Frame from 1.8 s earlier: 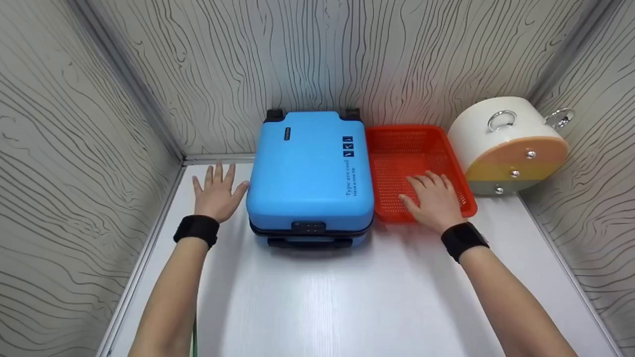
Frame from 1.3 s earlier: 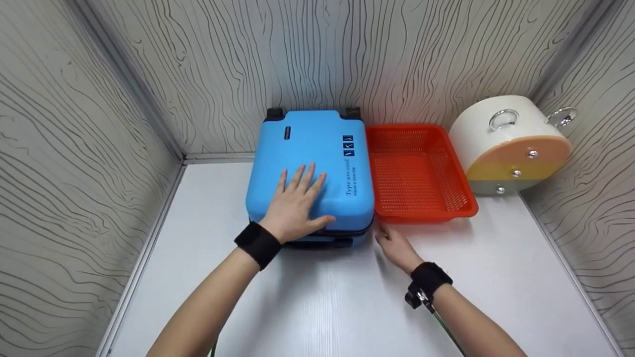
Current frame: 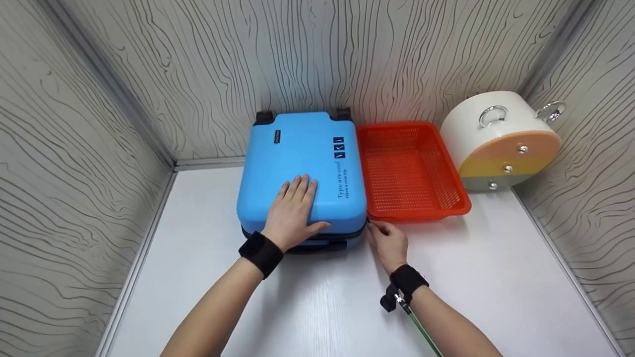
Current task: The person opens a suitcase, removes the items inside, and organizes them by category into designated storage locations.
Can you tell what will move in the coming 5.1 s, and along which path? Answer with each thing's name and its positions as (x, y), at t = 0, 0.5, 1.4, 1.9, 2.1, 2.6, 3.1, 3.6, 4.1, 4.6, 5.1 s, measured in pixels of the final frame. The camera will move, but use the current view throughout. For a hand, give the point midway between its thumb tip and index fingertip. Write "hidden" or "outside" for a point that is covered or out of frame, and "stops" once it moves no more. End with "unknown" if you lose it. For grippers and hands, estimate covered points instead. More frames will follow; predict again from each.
right hand: (377, 232) (379, 244) (354, 258) (329, 260) (322, 262) (351, 239) (338, 215) stops

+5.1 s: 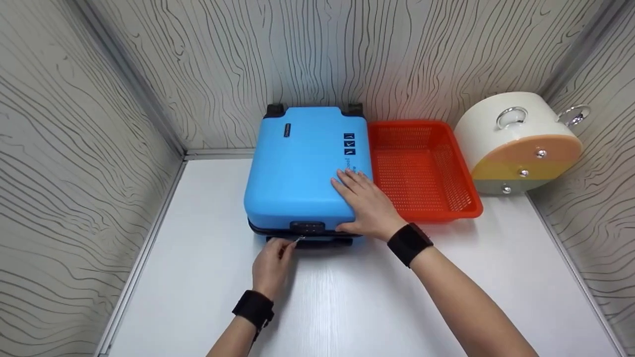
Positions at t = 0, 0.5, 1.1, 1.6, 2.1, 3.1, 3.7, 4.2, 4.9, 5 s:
blue hard-shell suitcase: (309, 171) (309, 171) (310, 172) (309, 171) (309, 170) (309, 172) (303, 178) (293, 186) stops
left hand: (303, 254) (283, 252) (255, 247) (246, 229) (250, 211) (264, 184) (259, 199) (266, 219) (292, 234) (295, 232)

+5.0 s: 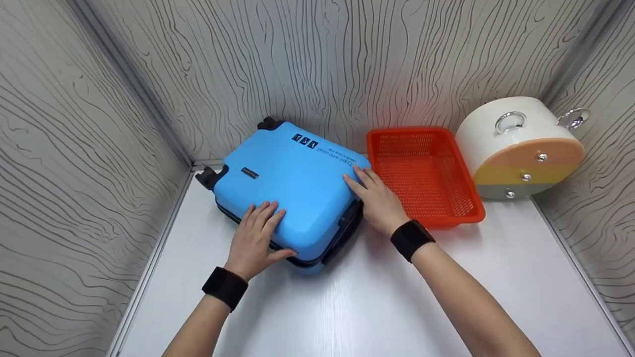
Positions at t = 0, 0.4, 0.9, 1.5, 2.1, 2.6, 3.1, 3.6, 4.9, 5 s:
blue hard-shell suitcase: (291, 191) (289, 181) (292, 179) (297, 173) stops
left hand: (297, 239) (319, 223) (296, 209) (286, 200) (329, 240) (335, 238) (328, 238) (312, 238) (269, 238) (264, 238)
right hand: (363, 194) (344, 219) (344, 212) (353, 199) (349, 200) stops

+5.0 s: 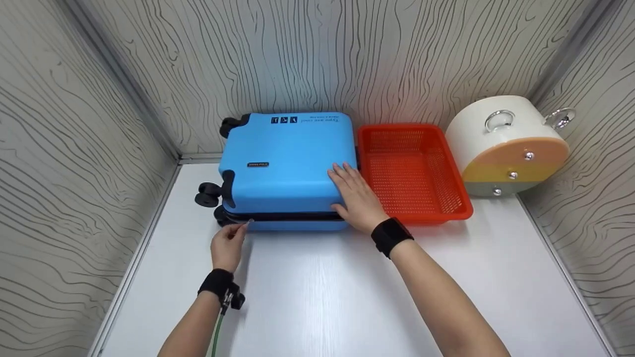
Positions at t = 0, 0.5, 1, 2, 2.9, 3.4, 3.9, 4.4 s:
left hand: (253, 234) (232, 230) (222, 221) (181, 191) (270, 198) (269, 207) (276, 212) (237, 202)

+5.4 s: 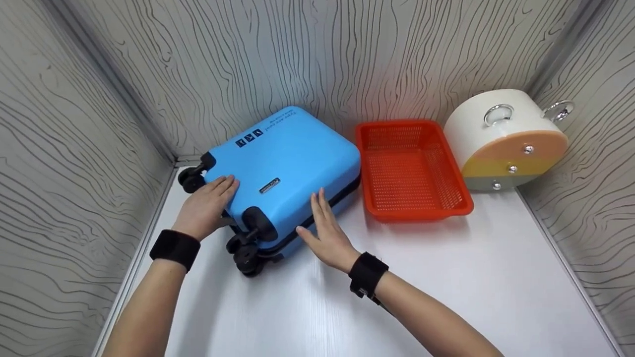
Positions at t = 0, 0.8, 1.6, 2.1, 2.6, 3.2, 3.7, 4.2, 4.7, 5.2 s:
blue hard-shell suitcase: (281, 178) (288, 175) (296, 170) stops
left hand: (244, 211) (285, 211) (314, 202) (325, 243) (360, 244) (352, 241) (348, 242) (349, 249) (343, 248) (342, 247)
right hand: (314, 218) (336, 190) (328, 193) (325, 196) unknown

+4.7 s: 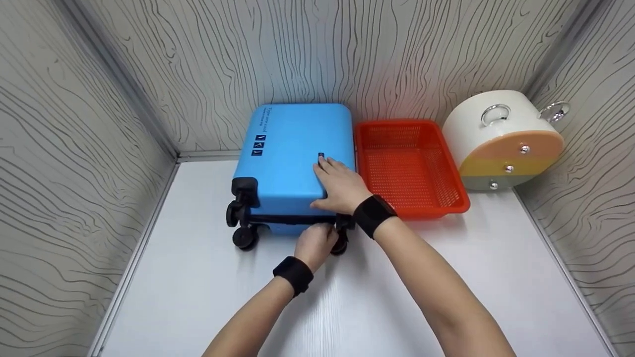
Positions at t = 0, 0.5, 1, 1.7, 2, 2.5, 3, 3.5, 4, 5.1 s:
left hand: (340, 243) (340, 242) (329, 239) (292, 240) (275, 239) (250, 238) (235, 217) (238, 203) (240, 201) (307, 208)

